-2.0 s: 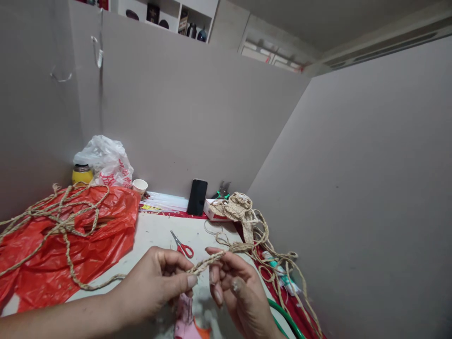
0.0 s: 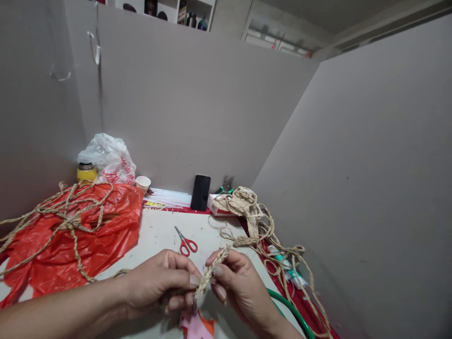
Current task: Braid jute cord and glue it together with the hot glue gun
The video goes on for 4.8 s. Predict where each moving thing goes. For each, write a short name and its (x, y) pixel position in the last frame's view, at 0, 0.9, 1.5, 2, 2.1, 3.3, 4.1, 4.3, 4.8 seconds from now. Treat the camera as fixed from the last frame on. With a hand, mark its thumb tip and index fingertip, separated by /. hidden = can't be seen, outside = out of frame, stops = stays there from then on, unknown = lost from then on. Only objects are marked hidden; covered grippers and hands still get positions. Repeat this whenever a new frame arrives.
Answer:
long braided jute cord: (207, 277) (201, 268) (200, 267) (202, 267) (202, 266) (202, 270) (201, 266) (201, 266) (204, 274)
left hand: (202, 282)/(199, 295) (205, 281)/(200, 277) (200, 284)/(204, 274) (193, 275)/(200, 272) (192, 274)/(198, 272) (208, 282)/(203, 290) (205, 265)/(199, 279) (204, 267)/(193, 276) (199, 273)/(191, 284)

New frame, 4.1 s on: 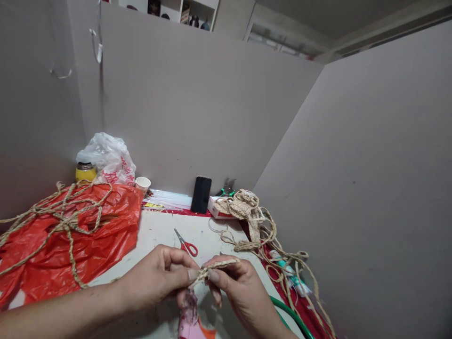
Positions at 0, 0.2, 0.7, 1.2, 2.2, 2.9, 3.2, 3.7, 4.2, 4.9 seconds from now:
long braided jute cord: (203, 273) (202, 273) (205, 282) (203, 279) (205, 274) (206, 271) (206, 275) (208, 274) (206, 277) (202, 272)
left hand: (206, 272)/(200, 287) (206, 275)/(193, 283) (200, 281)/(192, 292) (194, 287)/(205, 294) (195, 283)/(197, 292) (204, 276)/(210, 277) (204, 286)/(211, 292) (207, 287)/(216, 293) (205, 281)/(204, 290) (205, 286)/(191, 300)
right hand: (206, 271)/(204, 273) (207, 273)/(203, 268) (217, 265)/(211, 270) (216, 260)/(214, 269) (218, 258)/(211, 262) (216, 264)/(207, 261) (219, 265)/(210, 263) (220, 262)/(212, 264) (212, 277)/(209, 271) (214, 267)/(212, 265)

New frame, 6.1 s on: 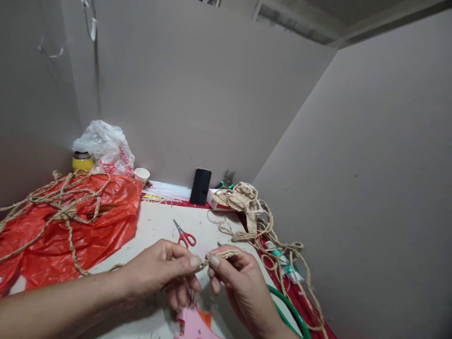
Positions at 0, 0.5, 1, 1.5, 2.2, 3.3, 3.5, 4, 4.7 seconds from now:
long braided jute cord: (204, 263) (207, 262) (205, 266) (196, 248) (206, 263) (204, 264) (205, 267) (212, 262) (196, 289)
left hand: (205, 261)/(203, 290) (203, 267)/(196, 285) (198, 276)/(195, 288) (185, 260)/(191, 260) (203, 262)/(202, 289) (205, 272)/(206, 287) (207, 276)/(199, 288) (204, 275)/(198, 284) (186, 274)/(190, 277)
right hand: (209, 256)/(209, 263) (227, 249)/(212, 242) (220, 241)/(216, 255) (210, 256)/(199, 264) (215, 256)/(209, 263) (207, 273)/(200, 254) (200, 276)/(197, 265) (218, 258)/(212, 257) (218, 313)/(228, 324)

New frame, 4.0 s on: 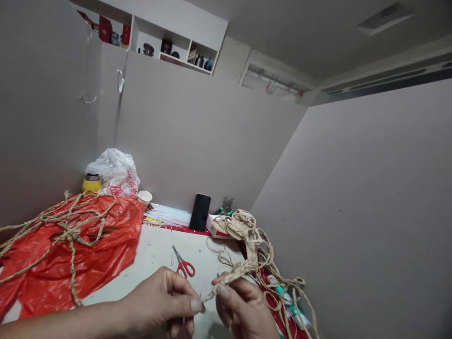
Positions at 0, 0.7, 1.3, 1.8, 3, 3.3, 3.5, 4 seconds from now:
long braided jute cord: (212, 292) (196, 322) (197, 330) (195, 290) (192, 286) (197, 273) (201, 273) (202, 273)
left hand: (205, 305)/(198, 317) (188, 303)/(191, 307) (195, 322)/(198, 317) (188, 282)/(183, 280) (182, 278)/(182, 283) (178, 263)/(183, 266) (177, 274)/(186, 268) (178, 284)/(188, 271)
right hand: (218, 288)/(212, 287) outside outside (203, 324)/(197, 322) (205, 293)/(208, 320) (213, 286)/(215, 311) (212, 285)/(213, 305) (210, 284)/(211, 307)

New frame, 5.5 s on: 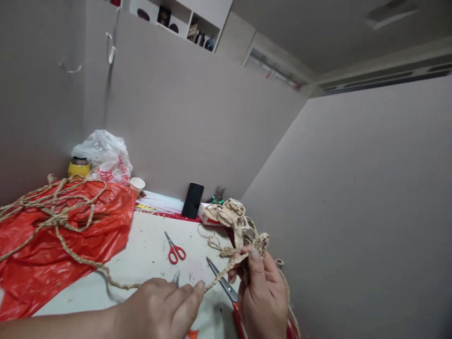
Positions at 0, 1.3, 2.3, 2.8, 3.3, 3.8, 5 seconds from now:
long braided jute cord: (218, 277) (180, 322) (140, 306) (168, 299) (175, 300) (175, 299) (171, 284)
left hand: (188, 314)/(205, 290) outside (143, 313)/(146, 300) (166, 306)/(165, 300) (177, 306)/(167, 308) (179, 305)/(167, 298) (176, 286)/(170, 273)
right hand: (251, 251)/(241, 256) (266, 226)/(256, 236) (139, 335)/(137, 332) (177, 308)/(174, 289) (182, 300)/(179, 288) (179, 307)/(177, 287) (175, 297)/(169, 287)

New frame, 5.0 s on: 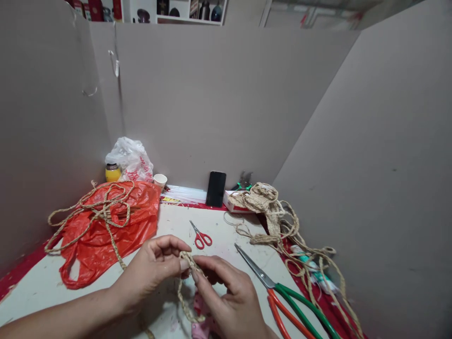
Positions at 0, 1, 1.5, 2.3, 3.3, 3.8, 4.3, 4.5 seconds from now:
long braided jute cord: (190, 262) (171, 250) (170, 259) (186, 288) (163, 250) (168, 250) (172, 261) (177, 267)
pink hot glue gun: (200, 321) (200, 321) (200, 321) (200, 321) (200, 321) (213, 293) (226, 263) (232, 251)
left hand: (193, 263)/(188, 253) (161, 243)/(174, 231) unknown
right hand: (194, 272)/(189, 264) (193, 279)/(191, 274) (190, 271)/(190, 266) (200, 297)/(184, 301) (231, 333)/(221, 303) unknown

